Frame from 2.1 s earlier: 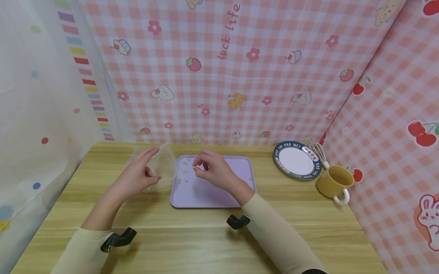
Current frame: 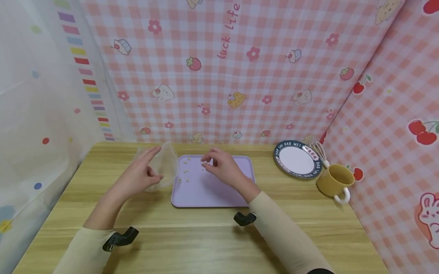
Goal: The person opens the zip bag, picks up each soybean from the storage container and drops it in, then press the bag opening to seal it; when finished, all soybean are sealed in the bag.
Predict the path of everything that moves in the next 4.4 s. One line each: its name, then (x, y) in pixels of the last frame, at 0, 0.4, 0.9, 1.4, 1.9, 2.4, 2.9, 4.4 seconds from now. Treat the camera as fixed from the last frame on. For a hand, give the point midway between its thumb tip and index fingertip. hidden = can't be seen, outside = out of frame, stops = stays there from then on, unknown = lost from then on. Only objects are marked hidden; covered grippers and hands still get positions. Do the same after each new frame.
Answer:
small yellow soybean: hidden hidden hidden hidden (250, 178) (246, 175) (228, 173) (176, 163)
right hand: (202, 162) (223, 165) (244, 171) (248, 176) (249, 177) (244, 175) (227, 172) (177, 162)

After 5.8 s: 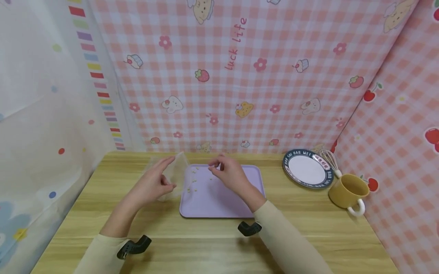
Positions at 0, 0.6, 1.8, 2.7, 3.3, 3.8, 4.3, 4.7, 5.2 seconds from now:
small yellow soybean: (222, 174) (222, 174) (222, 175) (206, 169) (185, 170) (180, 171) hidden hidden hidden
right hand: (208, 166) (223, 171) (221, 174) (205, 168) (186, 169) (181, 169) (181, 167) (189, 167) (212, 166)

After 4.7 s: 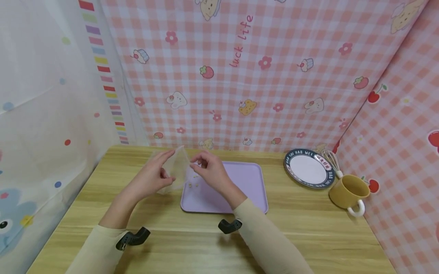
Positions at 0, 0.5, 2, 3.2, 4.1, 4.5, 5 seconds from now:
small yellow soybean: hidden hidden (219, 167) (218, 167) (185, 167) (181, 164) hidden
right hand: (191, 163) (214, 163) (217, 166) (217, 166) (186, 165) (182, 163) (181, 163)

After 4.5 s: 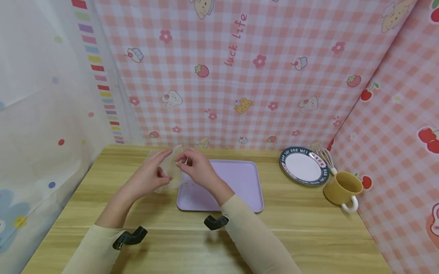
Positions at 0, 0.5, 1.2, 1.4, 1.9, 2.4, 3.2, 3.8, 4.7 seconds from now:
small yellow soybean: (208, 174) (208, 174) (208, 174) (208, 174) (208, 174) (208, 174) (209, 174) (198, 166) (179, 165)
right hand: (177, 162) (176, 162) (187, 161) (196, 161) (207, 170) (207, 172) (209, 173) (197, 165) (180, 163)

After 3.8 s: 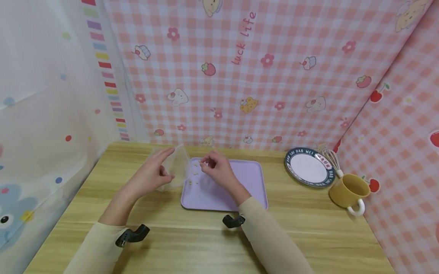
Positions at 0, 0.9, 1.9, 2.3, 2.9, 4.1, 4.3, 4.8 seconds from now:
small yellow soybean: (202, 165) (184, 164) hidden hidden hidden hidden hidden hidden
small yellow soybean: (197, 183) (197, 183) (197, 183) (197, 183) (197, 183) (196, 182) (196, 174) (194, 163)
right hand: (201, 164) (185, 162) (195, 162) (197, 172) (196, 182) (196, 179) (197, 173) (194, 161)

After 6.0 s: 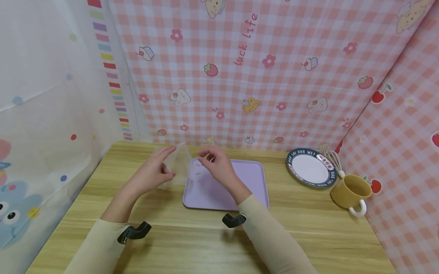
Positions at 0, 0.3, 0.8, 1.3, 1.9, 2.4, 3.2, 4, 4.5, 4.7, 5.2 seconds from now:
small yellow soybean: (198, 174) (198, 174) (198, 174) (198, 174) (198, 174) (200, 170) (189, 162) (179, 160) hidden hidden hidden
right hand: (198, 157) (201, 164) (200, 172) (199, 172) (200, 174) (200, 168) (190, 161) (181, 160) (182, 159) (187, 156) (196, 164)

